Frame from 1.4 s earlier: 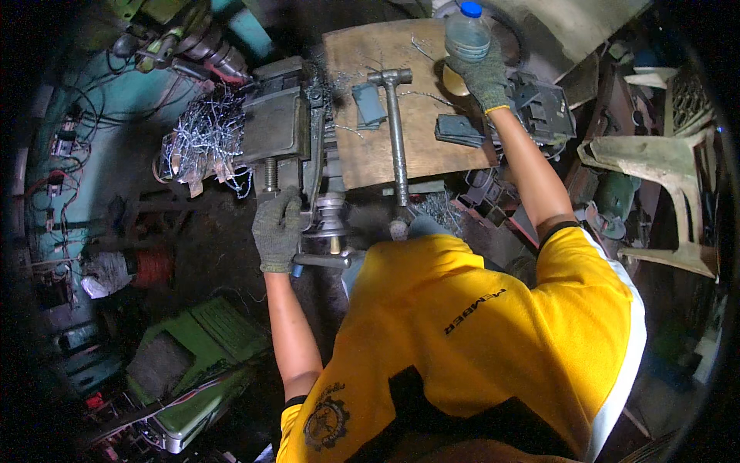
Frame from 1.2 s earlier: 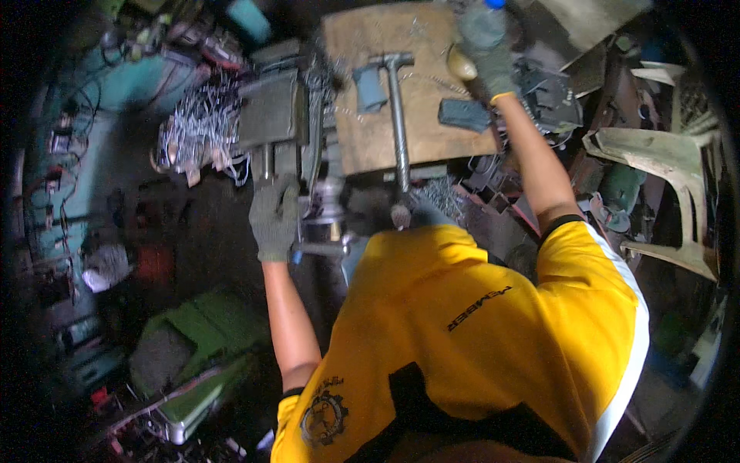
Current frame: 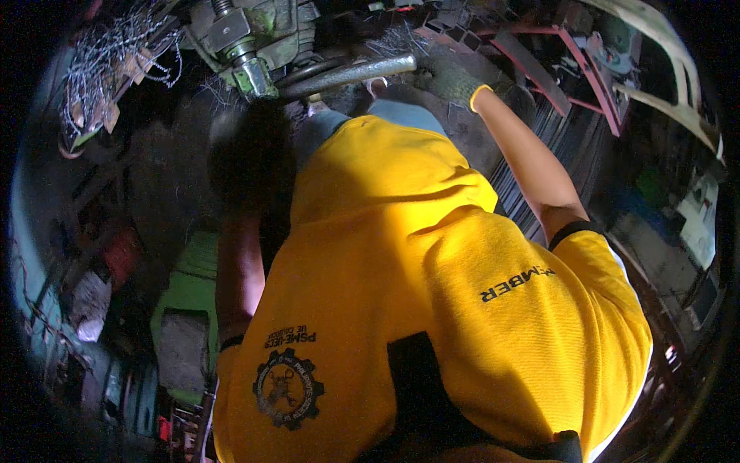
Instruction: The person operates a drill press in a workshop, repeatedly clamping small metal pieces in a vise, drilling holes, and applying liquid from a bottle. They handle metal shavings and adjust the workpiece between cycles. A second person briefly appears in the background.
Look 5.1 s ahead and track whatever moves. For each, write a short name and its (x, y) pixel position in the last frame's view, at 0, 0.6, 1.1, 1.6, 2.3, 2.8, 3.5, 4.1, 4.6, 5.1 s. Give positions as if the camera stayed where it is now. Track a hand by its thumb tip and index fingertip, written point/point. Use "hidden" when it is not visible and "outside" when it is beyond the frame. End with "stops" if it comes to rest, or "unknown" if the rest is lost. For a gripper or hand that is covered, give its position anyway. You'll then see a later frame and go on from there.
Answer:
left hand: (297, 113)/(297, 87) (288, 143)/(290, 142) (279, 142)/(282, 122) (281, 134)/(281, 112) (279, 129)/(278, 113) (288, 129)/(288, 115) (222, 122)/(226, 109) (200, 96)/(187, 84) (333, 77)/(334, 52) (335, 71)/(328, 69)
right hand: (414, 80)/(412, 60) (394, 101)/(408, 98) (369, 76)/(366, 63) (396, 80)/(399, 62) (363, 94)/(351, 63) (429, 92)/(415, 73) (413, 88)/(404, 70) (416, 93)/(410, 68) (525, 26)/outside (493, 8)/(504, 7)

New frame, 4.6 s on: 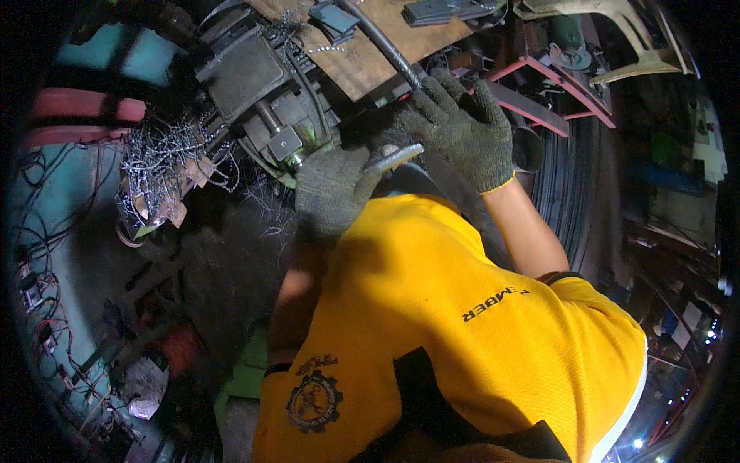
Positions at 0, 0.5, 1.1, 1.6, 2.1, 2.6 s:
left hand: (366, 172)/(362, 153) (366, 167)/(360, 166) (369, 166)/(361, 166) (368, 165)/(361, 164) (373, 175)/(355, 174) (371, 182)/(356, 175)
right hand: (484, 85)/(441, 71) (456, 85)/(462, 80) (478, 46)/(472, 51) (403, 104)/(416, 95) (345, 146)/(354, 136) (349, 153)/(350, 141)

